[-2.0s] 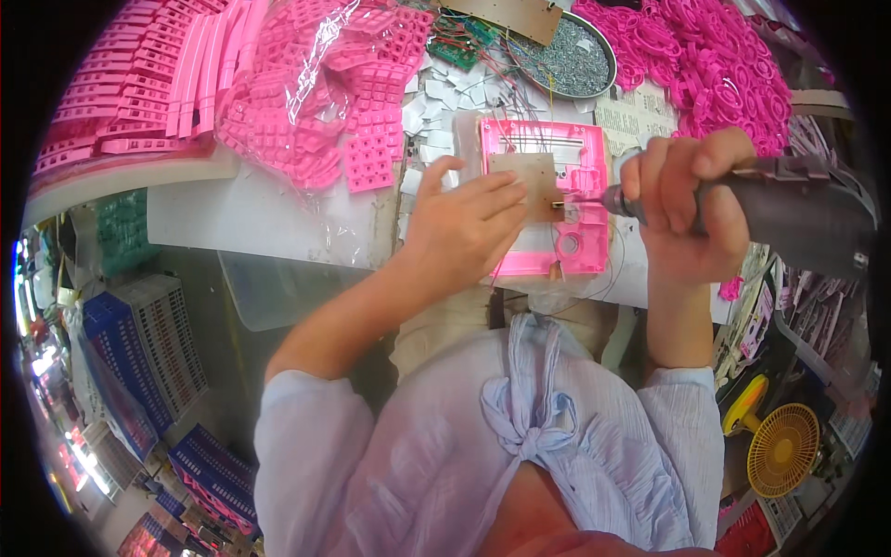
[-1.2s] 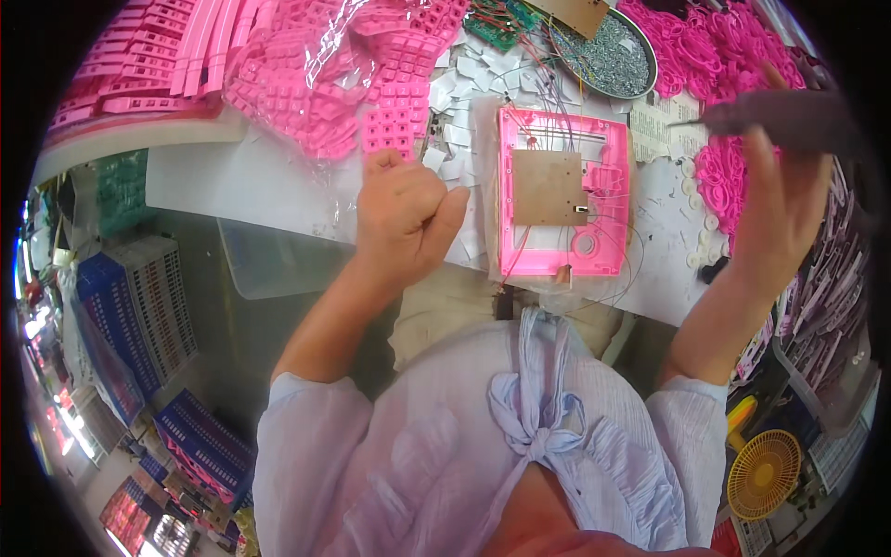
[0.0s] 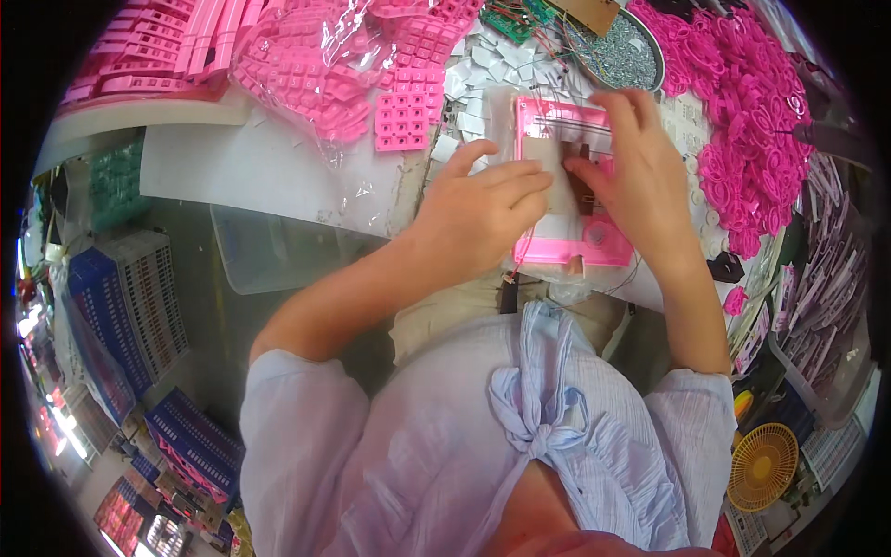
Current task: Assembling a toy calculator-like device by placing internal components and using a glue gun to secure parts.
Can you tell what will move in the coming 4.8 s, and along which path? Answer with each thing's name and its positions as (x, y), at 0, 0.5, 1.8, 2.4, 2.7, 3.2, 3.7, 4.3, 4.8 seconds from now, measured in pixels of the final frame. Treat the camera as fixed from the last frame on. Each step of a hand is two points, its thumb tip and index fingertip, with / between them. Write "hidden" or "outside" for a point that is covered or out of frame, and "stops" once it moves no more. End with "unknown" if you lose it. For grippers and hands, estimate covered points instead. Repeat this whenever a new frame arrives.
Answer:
dark grey electric screwdriver: (842, 141) (810, 129) (807, 246) (819, 171) (826, 180) (748, 215) (720, 223) (752, 255) (728, 157)
left hand: (523, 213)/(529, 206) (535, 210)/(546, 202) (589, 208)/(591, 199) (639, 58)/(630, 42) (628, 50)/(620, 47) (552, 108)/(543, 101) (524, 217)/(524, 210) (535, 221)/(539, 211) (526, 202)/(518, 180)
right hand: (585, 151)/(594, 112) (799, 120)/(777, 52) (732, 238)/(769, 111) (791, 174)/(764, 76) (792, 163)/(782, 91) (607, 197)/(620, 157) (578, 194)/(605, 170) (613, 225)/(640, 176) (605, 136)/(620, 98)

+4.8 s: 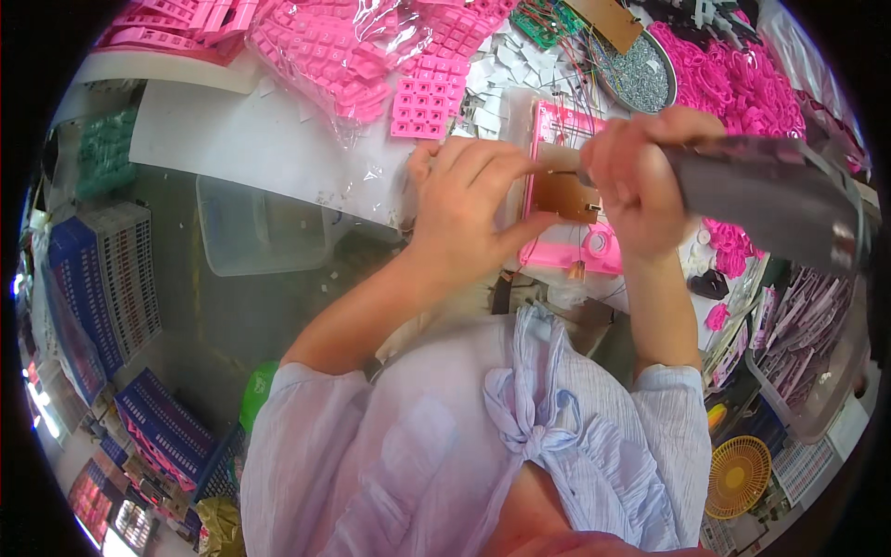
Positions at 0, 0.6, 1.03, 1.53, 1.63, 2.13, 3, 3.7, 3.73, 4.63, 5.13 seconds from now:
dark grey electric screwdriver: (745, 188) (735, 129) (793, 146) stops
small orange wired circuit board: (576, 270) (574, 247) (572, 231) (570, 212) (569, 207) (588, 207) (584, 205) (584, 220) (585, 220) (559, 225) (546, 227)
left hand: (537, 204)/(535, 182) (569, 292)/(565, 271) (574, 268)/(579, 257) (551, 225)/(562, 211) (553, 222)/(560, 205) (555, 206)/(572, 176) (555, 223)/(560, 212) (567, 226)/(570, 216) (568, 226)/(570, 217) (538, 231)/(551, 213) (485, 209)/(459, 165)
right hand: (639, 152)/(658, 120) (628, 117)/(648, 82) (687, 184)/(713, 143) (574, 219)/(564, 197) (576, 214)/(570, 198) (588, 210)/(591, 211) (584, 214)/(587, 211) (588, 235)/(596, 217) (586, 234)/(595, 218) (563, 253)/(564, 233) (569, 270)/(559, 242)

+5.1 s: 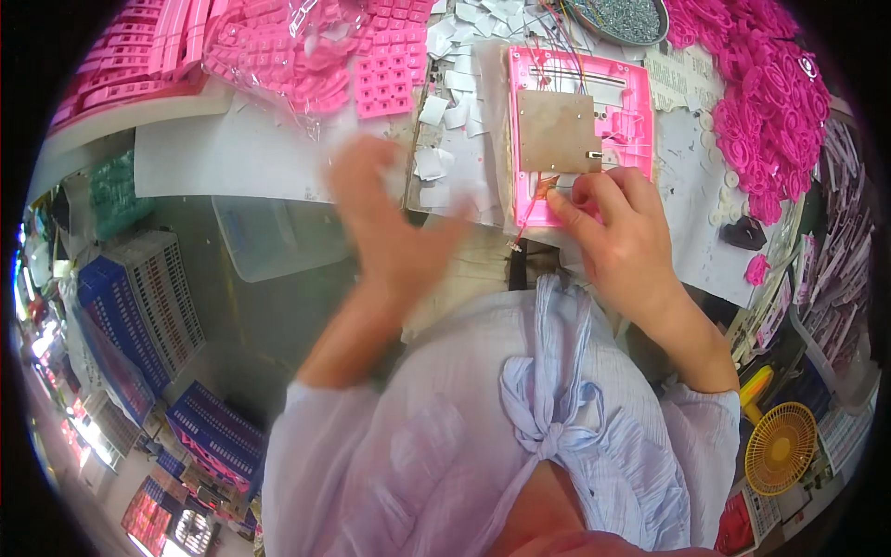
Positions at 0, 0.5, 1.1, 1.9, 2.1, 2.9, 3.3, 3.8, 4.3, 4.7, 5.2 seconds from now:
left hand: (470, 175)/(427, 133) (488, 175)/(511, 137) (524, 173)/(545, 167) (611, 186)/(619, 171) (603, 215)/(618, 196) (557, 149)/(562, 137) (535, 46)/(520, 22) (564, 115)/(575, 102) (556, 81)/(559, 72) (584, 93)/(581, 91) (580, 106)/(575, 101)
right hand: (580, 229)/(563, 199) (560, 214)/(554, 182) (576, 227)/(582, 176) (628, 236)/(627, 228) (622, 236)/(624, 224) (581, 74)/(596, 77) (573, 129)/(564, 110) (583, 17)/outside (609, 106)/(611, 95) (617, 159)/(621, 149) (631, 135)/(624, 118)

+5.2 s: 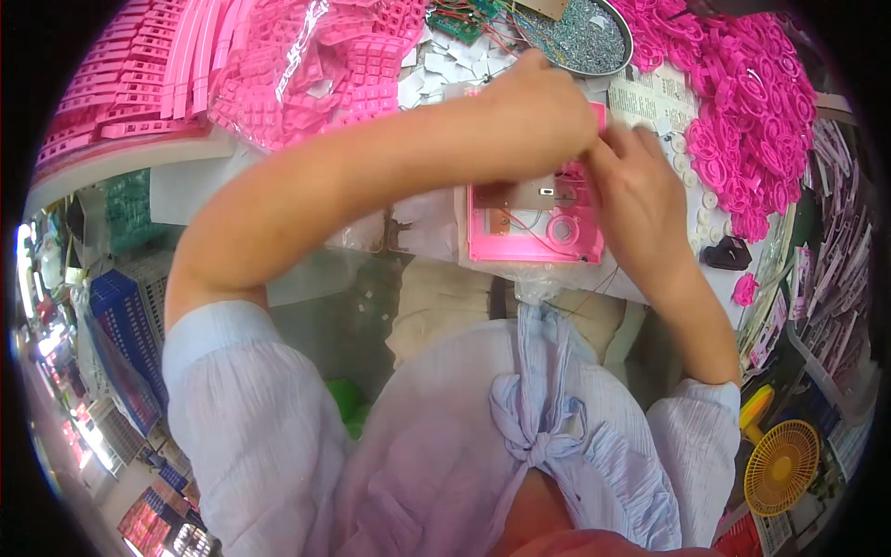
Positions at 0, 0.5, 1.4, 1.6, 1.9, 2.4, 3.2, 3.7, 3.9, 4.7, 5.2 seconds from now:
left hand: (544, 145)/(539, 140) (544, 143)/(542, 140) (546, 129)/(541, 131) (539, 124)/(535, 124) (534, 131)/(534, 126) (539, 128)/(537, 123) (477, 118)/(470, 107) (539, 125)/(538, 101) (536, 136)/(537, 103) (528, 132)/(529, 123) (523, 148)/(525, 140)
right hand: (593, 169)/(584, 153) (579, 165)/(580, 150) (580, 172)/(570, 157) (585, 183)/(566, 162) (568, 178)/(557, 150) (570, 184)/(560, 150) (501, 81)/(520, 83) (558, 119)/(559, 114) (565, 122)/(565, 114) (571, 152)/(556, 113) outside

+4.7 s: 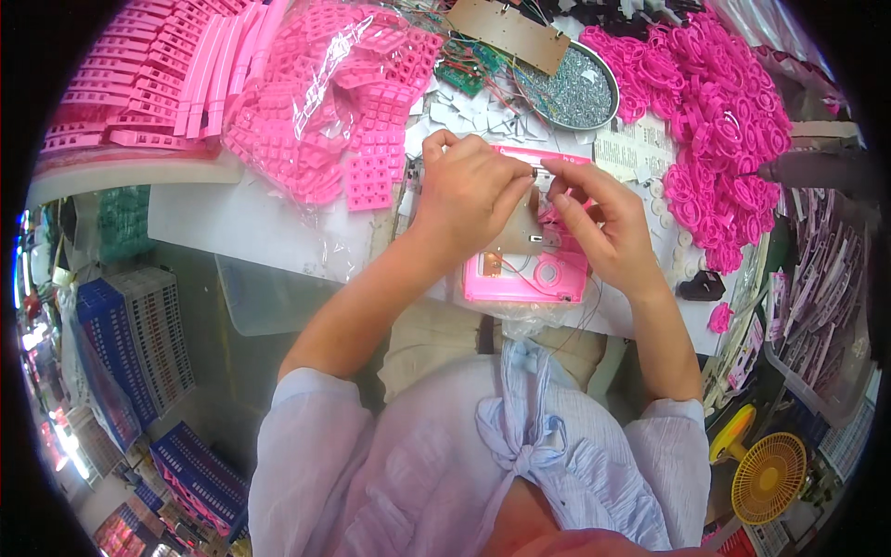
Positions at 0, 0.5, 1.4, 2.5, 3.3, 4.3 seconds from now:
dark grey electric screwdriver: (821, 170) (821, 170) (821, 170) (821, 170) (821, 170) (766, 207)
black and grey plastic mechanism: hidden hidden (582, 188) (512, 224) (538, 221) (538, 221)
left hand: (523, 183)/(525, 175) (518, 197)/(520, 190) (489, 180)/(490, 170) (495, 213)/(503, 197) (588, 85)/(582, 84) (548, 184)/(551, 175)
right hand: (561, 203)/(549, 167) (569, 2)/outside (615, 169)/(598, 146) (547, 241)/(527, 206) unknown

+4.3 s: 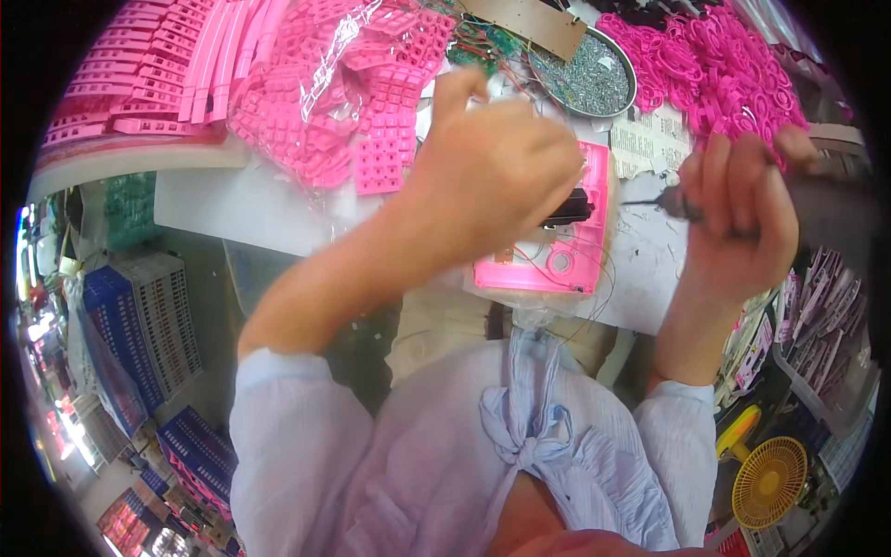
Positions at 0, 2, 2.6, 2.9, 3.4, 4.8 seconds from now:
dark grey electric screwdriver: (794, 209) (812, 137) (812, 137) (812, 137) (812, 137) (817, 191)
black and grey plastic mechanism: (560, 209) (543, 202) (561, 152) (550, 160) (545, 150) (575, 158)
left hand: (569, 171)/(572, 162) (524, 227)/(525, 184) (528, 216)/(525, 149) (528, 210)/(525, 149) (514, 214)/(521, 151) (600, 173)/(602, 154)
right hand: (769, 189)/(783, 130) (568, 246)/(570, 128) (582, 115)/(583, 135) (582, 175)/(576, 138) (578, 179)/(562, 144) (774, 162)/(760, 110)

